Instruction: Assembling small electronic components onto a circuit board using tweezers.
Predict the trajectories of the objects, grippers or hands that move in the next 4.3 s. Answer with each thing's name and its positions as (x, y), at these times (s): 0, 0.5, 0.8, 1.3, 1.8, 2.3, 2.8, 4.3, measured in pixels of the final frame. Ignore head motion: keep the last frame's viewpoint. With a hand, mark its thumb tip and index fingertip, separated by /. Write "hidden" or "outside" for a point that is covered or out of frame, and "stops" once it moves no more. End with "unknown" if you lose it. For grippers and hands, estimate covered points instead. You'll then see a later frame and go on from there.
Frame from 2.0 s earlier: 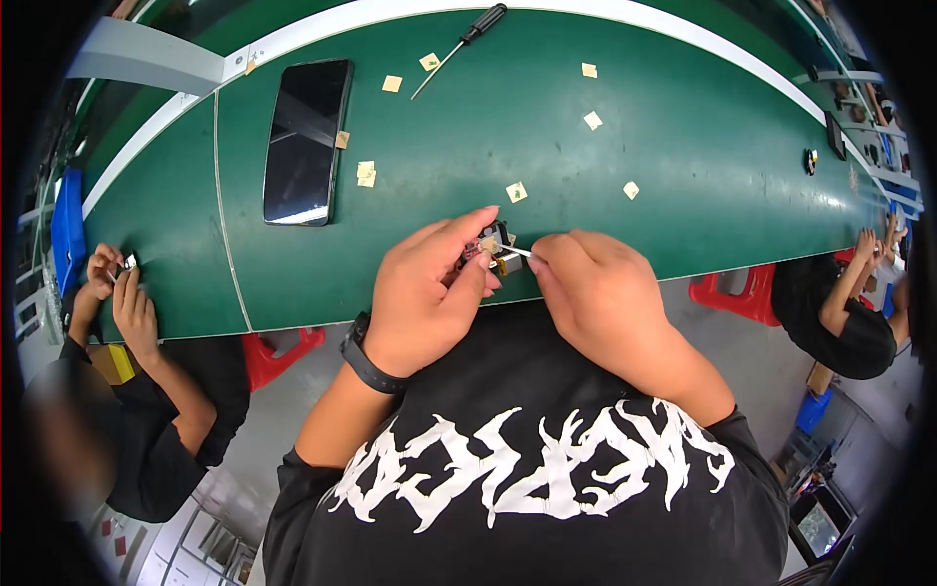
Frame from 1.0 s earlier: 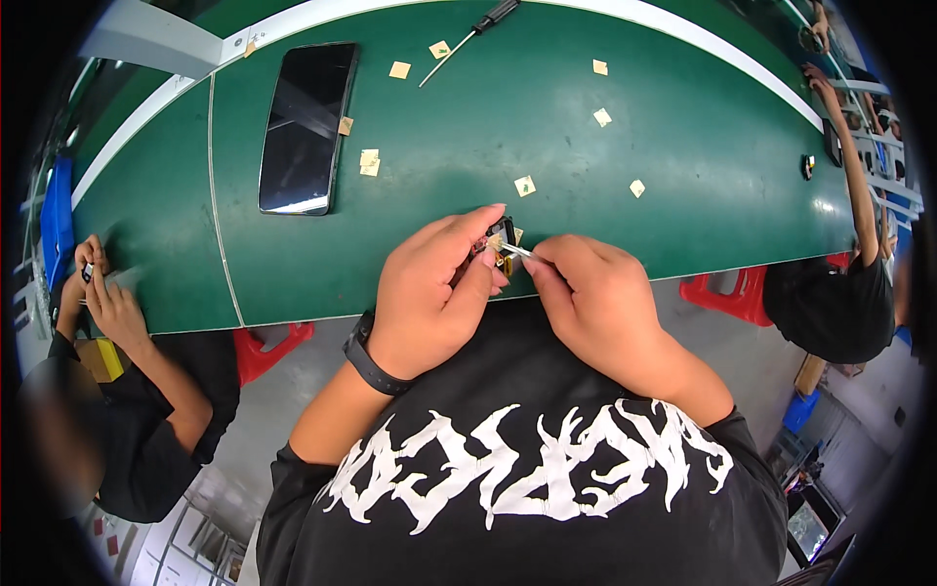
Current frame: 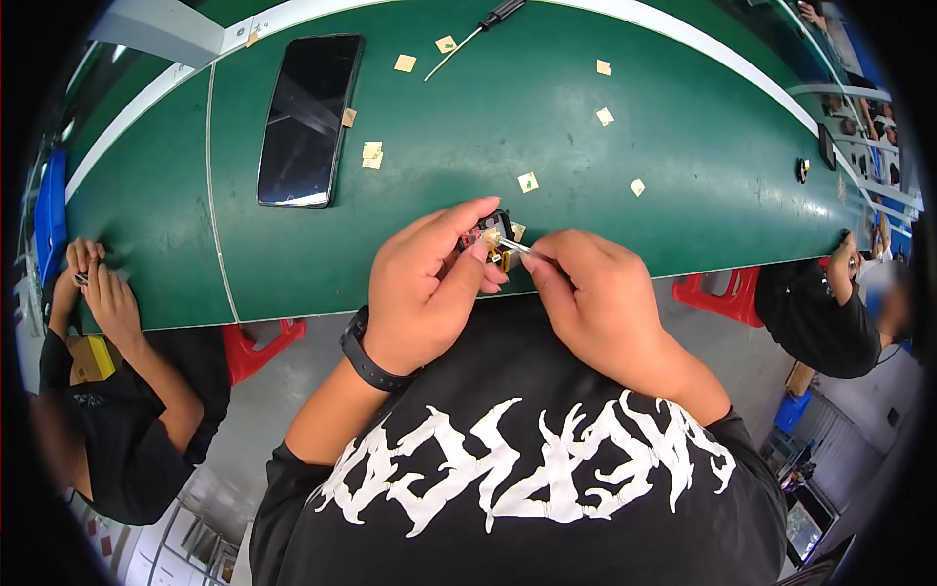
metal tweezers: (523, 249) (561, 240) (571, 240) (544, 254) (536, 246) (545, 215) (538, 200) (587, 256)
black watch case with circuit board and battery: (490, 239) (483, 236) (485, 241) (489, 237) (489, 232) (477, 225) (474, 233) (512, 277)
small tan adhesive backing square: (490, 237) (537, 209) (553, 203) (543, 198) (533, 192) (522, 187) (515, 164) (590, 243)
left hand: (477, 243)/(494, 205) (476, 246)/(488, 205) (478, 254)/(485, 215) (477, 253)/(491, 214) (478, 253)/(492, 207) (472, 245)/(478, 199) (463, 250)/(476, 207) (493, 311)/(516, 236)
right hand: (539, 264)/(554, 265) (523, 254)/(532, 245) (520, 252)/(525, 249) (512, 250)/(518, 246) (507, 243)/(511, 237) (498, 232)/(494, 233) (485, 230)/(506, 218) (526, 279)/(535, 272)

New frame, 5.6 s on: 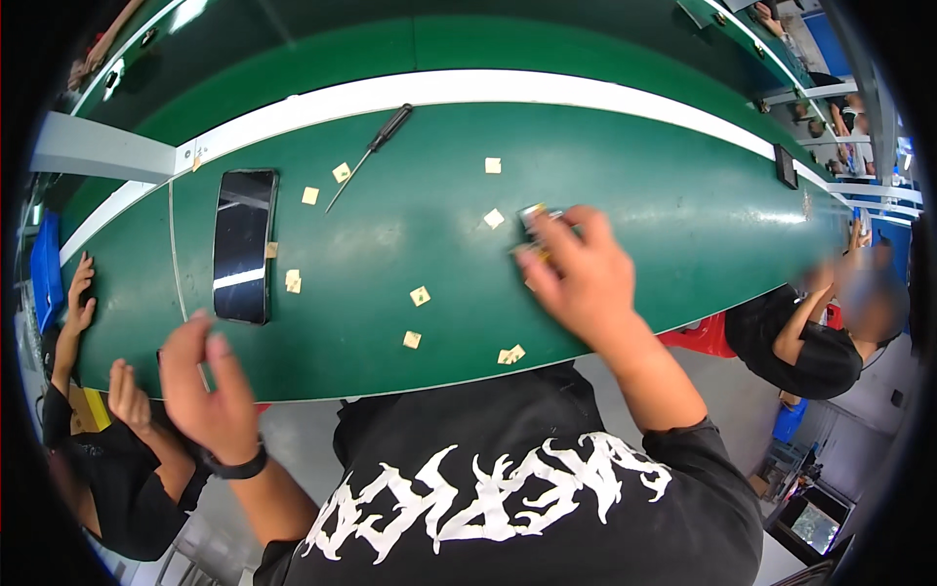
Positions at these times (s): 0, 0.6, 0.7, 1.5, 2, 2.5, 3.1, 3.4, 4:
metal tweezers: hidden (510, 329) (501, 354) (472, 349) (450, 349) (442, 351) (466, 352) (477, 344) (461, 365)
black watch case with circuit board and battery: (530, 252) (484, 313) (470, 332) (418, 351) stops
black watch case with circuit board and battery: (537, 220) (450, 277) stops
small tan adhesive backing square: hidden hidden hidden (424, 346) (426, 348) (420, 349) (435, 347) (439, 352) (446, 361)
left hand: (211, 340)/(203, 320) (396, 359)/(397, 324) (426, 367)/(419, 316) (432, 366)/(427, 319) (430, 364)/(418, 320) (416, 362)/(407, 323) (428, 369)/(431, 336) (420, 366)/(430, 334) (417, 366)/(428, 340)
right hand: (529, 256)/(536, 220) (479, 341)/(500, 292) (463, 357)/(485, 308) (454, 362)/(477, 354) (470, 359)/(468, 352) (454, 360)/(457, 355) (444, 356)/(445, 339) (451, 360)/(460, 355) (442, 369)/(442, 357)

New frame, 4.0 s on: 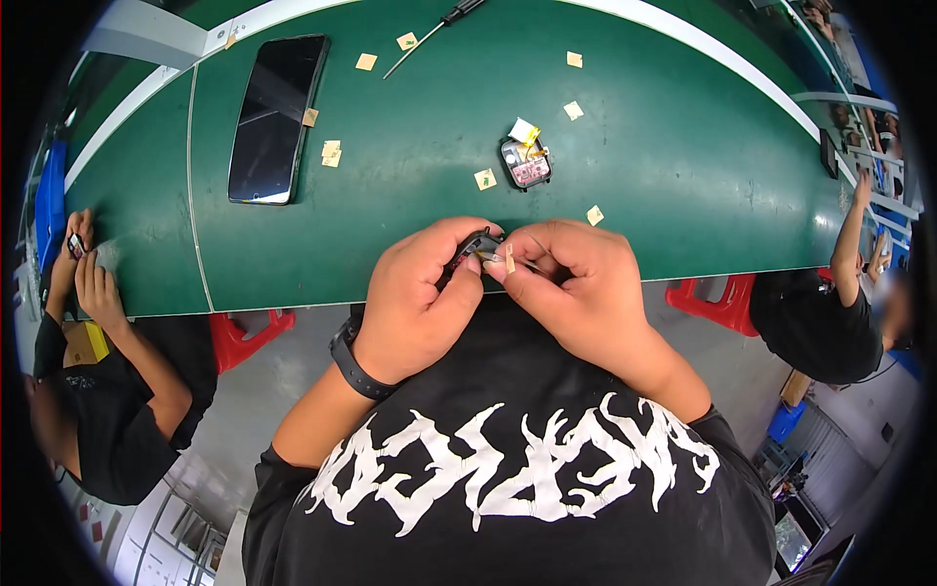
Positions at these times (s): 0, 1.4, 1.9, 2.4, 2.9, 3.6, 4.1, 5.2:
metal tweezers: (527, 265) (534, 232) (529, 240) (530, 238) (530, 234) (541, 232) (531, 277) (512, 342)
black watch case with circuit board and battery: (473, 251) (459, 242) (449, 243) (453, 248) (460, 242) (469, 243) (485, 248) (488, 275)
small tan adhesive backing square: (509, 259) hidden hidden hidden hidden (530, 223) hidden (495, 369)
left hand: (472, 264)/(488, 235) (454, 248)/(479, 210) (464, 238)/(474, 229) (468, 251)/(473, 244) (467, 255)/(470, 225) (472, 260)/(467, 230) (459, 246)/(488, 220) (466, 270)/(507, 246)
right hand: (505, 268)/(505, 254) (479, 259)/(473, 221) (480, 262)/(479, 248) (482, 270)/(481, 251) (482, 264)/(484, 251) (490, 251)/(511, 260) (509, 287)/(508, 260) (536, 307)/(521, 287)

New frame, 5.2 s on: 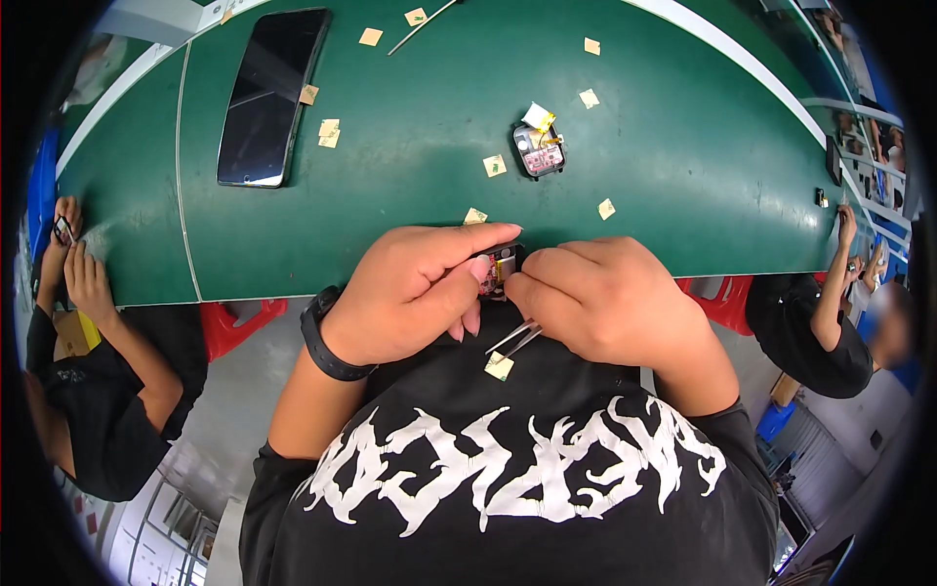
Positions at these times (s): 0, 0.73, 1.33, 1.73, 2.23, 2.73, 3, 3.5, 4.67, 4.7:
metal tweezers: (517, 338) (504, 337) (529, 350) (515, 353) (473, 354) (555, 206) (578, 162) hidden (483, 231) (482, 231)
black watch case with circuit board and battery: (498, 270) (499, 265) (479, 265) (445, 268) (328, 289) (166, 242) (123, 245) (123, 245) hidden hidden
black watch case with circuit board and battery: (537, 148) (537, 148) (537, 148) (537, 148) (537, 148) (537, 148) (544, 150) (433, 202) (456, 232) (455, 231)
small tan adhesive backing square: (499, 366) (491, 371) (505, 372) (488, 377) (445, 401) (461, 295) (468, 249) (479, 183) (456, 163) (456, 163)
left hand: (472, 262)/(515, 237) (473, 253)/(516, 234) (465, 268)/(504, 228) (438, 286)/(475, 224) (346, 304)/(381, 241) (166, 245)/(169, 220) (116, 253)/(98, 242) (421, 220)/(431, 166) (439, 257)/(474, 260) (438, 258)/(473, 261)
right hand: (542, 302)/(529, 282) (540, 302)/(545, 291) (529, 298)/(523, 279) (491, 307)/(484, 289) (419, 325)/(406, 314) (543, 182)/(576, 153) (531, 183)/(572, 141) (458, 261)/(482, 186) (521, 253)/(506, 232) (520, 254)/(505, 232)

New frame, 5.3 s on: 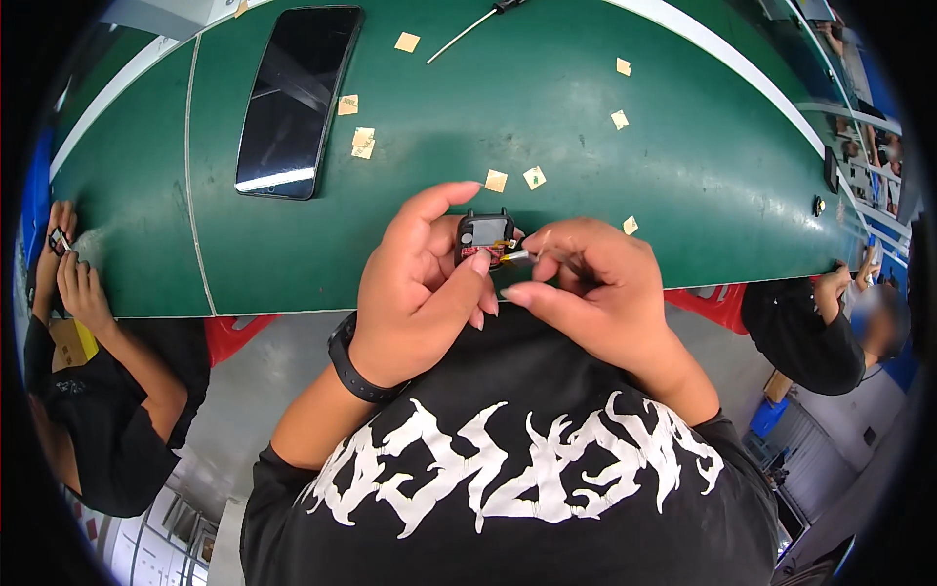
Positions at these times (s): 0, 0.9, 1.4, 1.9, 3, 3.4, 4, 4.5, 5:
metal tweezers: (568, 261) (560, 253) (556, 243) (562, 201) (550, 222) (557, 218) (569, 230) (576, 248) (549, 298)
black watch case with circuit board and battery: (486, 240) (494, 235) (493, 236) (502, 246) (470, 261) (477, 258) (484, 256) (483, 275) (493, 257)
small tan adhesive backing square: (503, 235) (524, 228) (527, 223) hidden (526, 192) (535, 191) (554, 200) (563, 226) (526, 265)
left hand: (476, 257)/(469, 186) (487, 251)/(502, 220) (486, 253)/(501, 217) (488, 263)/(504, 225) (483, 255)/(484, 237) (486, 259)/(482, 235) (481, 267)/(484, 231) (414, 303)/(491, 235) (470, 269)/(496, 208)
right hand: (524, 285)/(536, 260) (528, 250)/(523, 235) (518, 252)/(512, 237) (514, 239)/(543, 227) (525, 259)/(502, 254) (515, 255)/(504, 261) (523, 255)/(508, 252) (530, 277)/(511, 260) (521, 302)/(522, 282)

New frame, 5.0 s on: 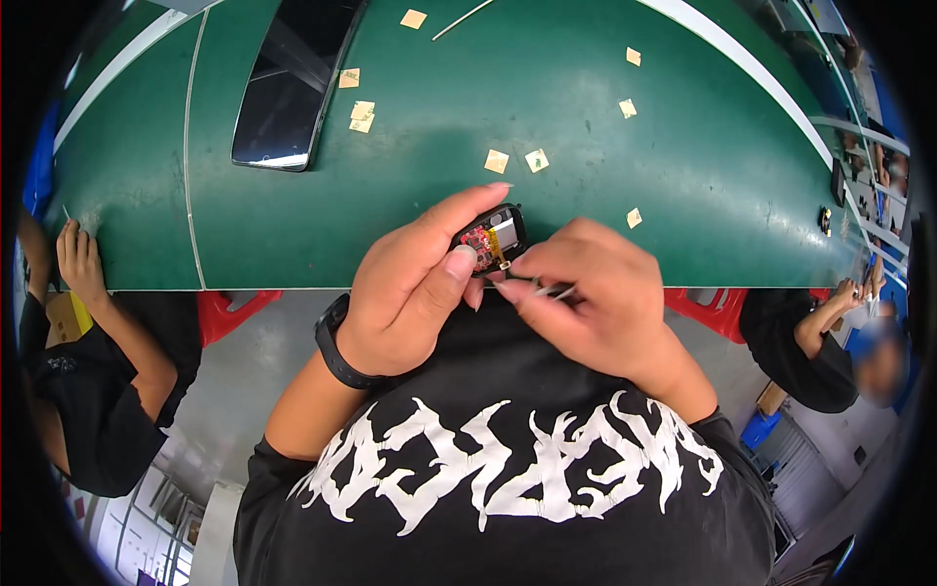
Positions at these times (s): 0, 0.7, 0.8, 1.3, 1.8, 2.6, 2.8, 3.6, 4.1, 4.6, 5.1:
metal tweezers: (548, 287) (506, 297) (503, 294) hidden hidden hidden hidden (585, 214) (624, 248) (589, 272) (630, 263)
black watch case with circuit board and battery: (490, 239) (502, 238) (503, 237) (192, 228) (131, 265) hidden hidden hidden hidden hidden hidden
black watch case with circuit board and battery: hidden hidden hidden (857, 236) (814, 216) (764, 167) (692, 139) (590, 220) (540, 263) (535, 271) (562, 255)
black watch case with circuit board and battery: hidden hidden hidden (858, 226) (811, 204) (759, 157) (684, 134) (617, 133) stops
small tan adhesive backing square: (525, 250) (473, 299) (469, 298) hidden hidden hidden hidden hidden hidden hidden hidden
left hand: (466, 250)/(497, 190) (488, 264)/(511, 206) (484, 258)/(508, 205) (177, 234)/(177, 210) (128, 269)/(113, 263) (205, 196)/(158, 152) (402, 211)/(409, 145) (542, 247)/(556, 184) (523, 258)/(524, 199) (513, 250)/(521, 222) (507, 243)/(526, 200)
right hand: (518, 290)/(519, 268) (519, 285)/(507, 271) (517, 283)/(503, 269) (727, 190)/(738, 181) (813, 217)/(814, 230) (749, 177)/(754, 164) (639, 178)/(659, 142) (536, 241)/(561, 175) (573, 241)/(618, 267) (550, 282)/(563, 254) (588, 255)/(625, 272)

